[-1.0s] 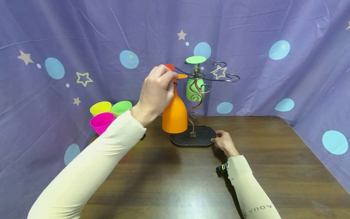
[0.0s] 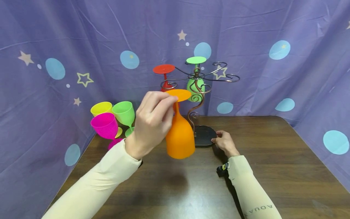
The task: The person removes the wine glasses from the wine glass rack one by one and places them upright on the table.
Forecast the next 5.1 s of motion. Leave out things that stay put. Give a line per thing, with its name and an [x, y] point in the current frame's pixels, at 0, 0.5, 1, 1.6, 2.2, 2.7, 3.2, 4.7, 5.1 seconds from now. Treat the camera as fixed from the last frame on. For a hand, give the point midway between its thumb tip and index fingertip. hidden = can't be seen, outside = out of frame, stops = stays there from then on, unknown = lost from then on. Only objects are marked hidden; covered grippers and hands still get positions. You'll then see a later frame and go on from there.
orange plastic wine glass: [179, 129] [177, 140] [174, 150] [178, 151] [183, 149] [187, 148] [206, 137] [263, 110] [267, 113]
left hand: [169, 99] [159, 113] [152, 126] [153, 132] [158, 137] [161, 139] [168, 136] stops
right hand: [210, 136] [210, 136] [206, 128] [200, 153] [185, 168] [190, 164] [210, 150] [265, 110] [268, 111]

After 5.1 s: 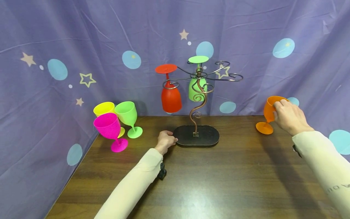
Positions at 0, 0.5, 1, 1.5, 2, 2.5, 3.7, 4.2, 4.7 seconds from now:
left hand: [171, 138] [171, 137] [171, 137] [172, 138] [171, 137] [171, 138] [156, 121] [145, 95] [156, 79]
right hand: [272, 111] [272, 111] [272, 109] [256, 110] [230, 124] [218, 131] [213, 137] stops

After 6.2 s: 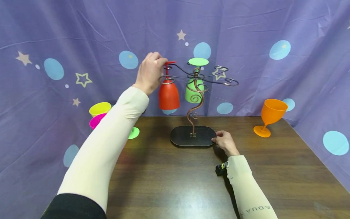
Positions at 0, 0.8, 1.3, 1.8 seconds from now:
red plastic wine glass: [168, 89] [169, 95] [170, 102] [172, 107]
left hand: [159, 64] [160, 66] [160, 72] [166, 76]

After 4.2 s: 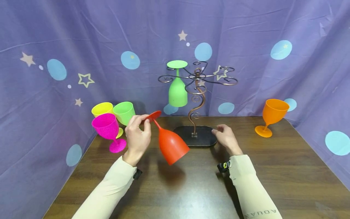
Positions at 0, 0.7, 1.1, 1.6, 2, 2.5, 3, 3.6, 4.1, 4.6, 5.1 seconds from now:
red plastic wine glass: [170, 141] [179, 148] [182, 145] [184, 142] [188, 137] [199, 129] [213, 122] [232, 115] [238, 115] [242, 114] [246, 111]
left hand: [144, 118] [152, 131] [156, 133] [158, 134] [162, 136] [171, 137] [172, 139] [172, 139] stops
right hand: [211, 128] [200, 131] [193, 148] [184, 156] [189, 149] [199, 138] [212, 130] [232, 120] [237, 117] [241, 114] [245, 108]

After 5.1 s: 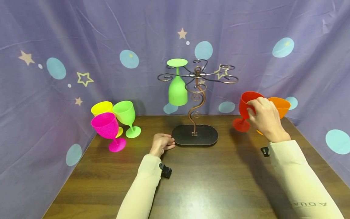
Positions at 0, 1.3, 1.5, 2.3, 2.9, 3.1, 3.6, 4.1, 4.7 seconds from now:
left hand: [169, 139] [169, 139] [169, 139] [169, 140] [169, 140] [169, 140] [169, 140] [167, 133] [154, 74]
right hand: [246, 106] [248, 110] [248, 109] [223, 116] [212, 129] [209, 131] [210, 136] stops

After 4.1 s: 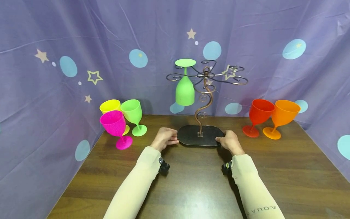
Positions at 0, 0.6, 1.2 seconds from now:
left hand: [173, 132] [163, 73] [171, 56]

